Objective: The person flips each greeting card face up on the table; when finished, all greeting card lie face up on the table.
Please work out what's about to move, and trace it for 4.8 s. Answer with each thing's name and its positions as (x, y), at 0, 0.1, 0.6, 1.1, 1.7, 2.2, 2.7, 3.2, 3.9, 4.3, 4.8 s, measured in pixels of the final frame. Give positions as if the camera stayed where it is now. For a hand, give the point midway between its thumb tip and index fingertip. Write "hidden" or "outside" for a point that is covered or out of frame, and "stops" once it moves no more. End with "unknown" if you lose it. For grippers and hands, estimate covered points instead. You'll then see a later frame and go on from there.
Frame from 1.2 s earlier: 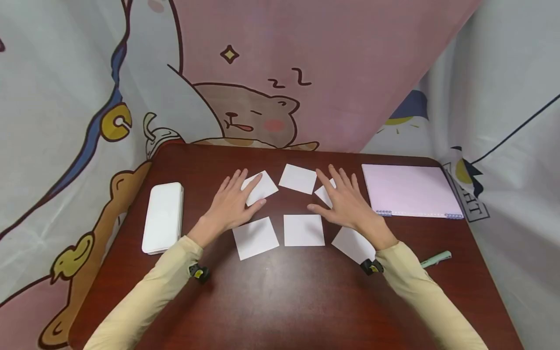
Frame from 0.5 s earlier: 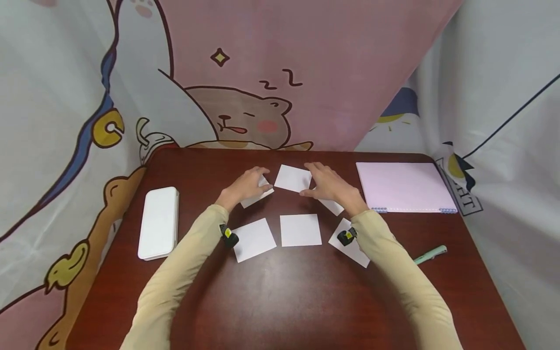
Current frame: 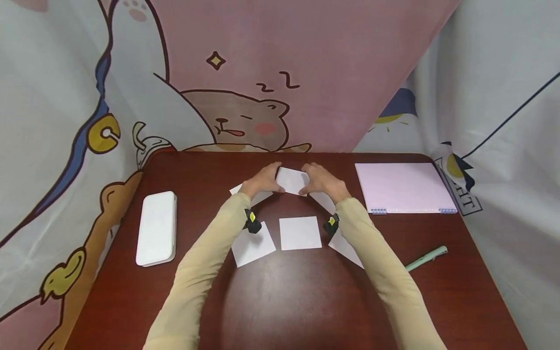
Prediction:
white greeting card with red calligraphy: (325, 201) (325, 201) (325, 201) (325, 201) (325, 201) (325, 201) (325, 201) (325, 201) (325, 201) (335, 201) (336, 200)
left hand: (288, 176) (290, 176) (289, 176) (286, 170) (286, 182) (284, 189) (283, 190) (284, 189) (324, 190) (331, 192) (330, 188)
right hand: (307, 181) (307, 181) (307, 183) (310, 169) (315, 180) (312, 188) (311, 190) (313, 187) (345, 199) (346, 200) (352, 192)

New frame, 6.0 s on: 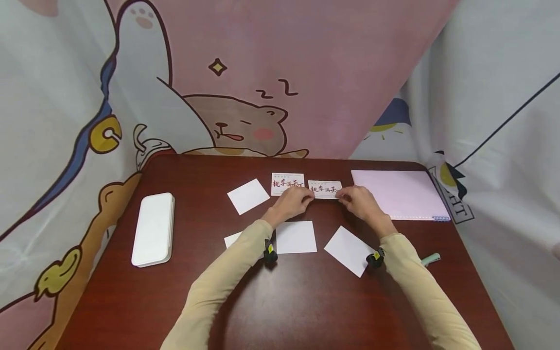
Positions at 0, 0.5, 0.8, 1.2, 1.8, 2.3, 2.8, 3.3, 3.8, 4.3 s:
left hand: (319, 198) (315, 197) (314, 197) (313, 194) (272, 183) (247, 196) (242, 200) (243, 199) (242, 180) (246, 195)
right hand: (344, 198) (340, 195) (339, 195) (336, 194) (297, 184) (270, 188) (261, 190) (262, 189) (265, 177) (267, 196)

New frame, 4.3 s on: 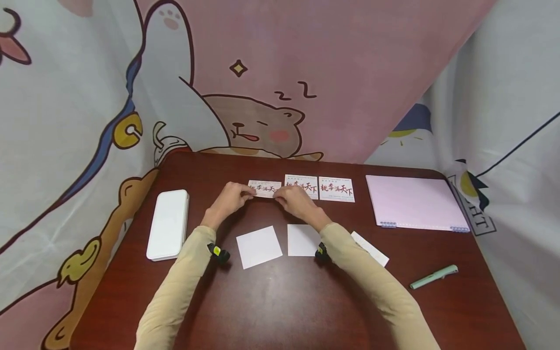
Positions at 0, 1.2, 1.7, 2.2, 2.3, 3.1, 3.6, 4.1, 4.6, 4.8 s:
white greeting card with red calligraphy: (259, 247) (259, 247) (259, 247) (259, 247) (260, 248) (260, 248) (262, 231) (266, 222) (266, 216) (266, 216)
left hand: (260, 196) (262, 193) (262, 203) (254, 238) (254, 244) (252, 244) (257, 221) (258, 222) stops
right hand: (281, 198) (284, 198) (281, 205) (276, 236) (276, 239) (276, 235) (281, 222) (284, 222) (283, 228) (282, 229)

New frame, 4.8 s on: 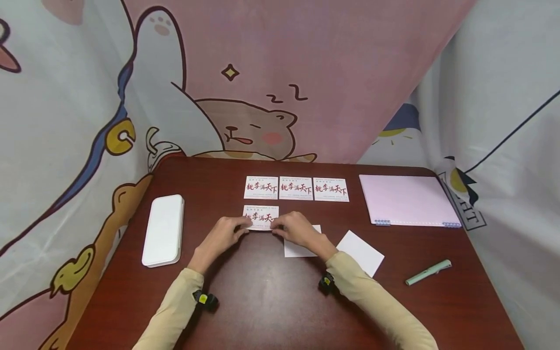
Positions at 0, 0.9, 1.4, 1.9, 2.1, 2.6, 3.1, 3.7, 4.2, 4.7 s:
white greeting card with red calligraphy: (302, 243) (302, 243) (302, 243) (302, 243) (302, 243) (304, 240) (305, 240) (303, 233) (305, 221) (299, 218)
left hand: (256, 227) (254, 225) (254, 224) (263, 227) (274, 228) (298, 236) (305, 241) (301, 223) (304, 224) (301, 230)
right hand: (277, 231) (276, 227) (276, 228) (285, 223) (294, 226) (318, 239) (321, 241) (321, 220) (324, 223) (320, 229)

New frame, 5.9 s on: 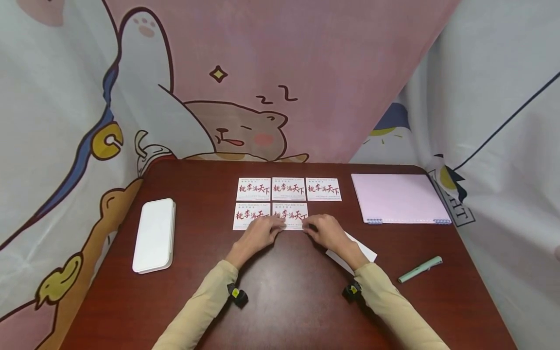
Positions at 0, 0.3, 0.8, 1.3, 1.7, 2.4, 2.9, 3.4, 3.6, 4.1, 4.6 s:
white greeting card with red calligraphy: (352, 255) (352, 255) (352, 255) (353, 252) (356, 254) (351, 249) (349, 236) (336, 228) (331, 225) (329, 217) hidden
left hand: (290, 228) (292, 229) (319, 231) (349, 244) (349, 246) (345, 236) (344, 231) (335, 240) (330, 238) (327, 232) unknown
right hand: (309, 227) (311, 226) (336, 227) (367, 254) (371, 261) (371, 244) (372, 233) (361, 238) (355, 235) (349, 228) unknown

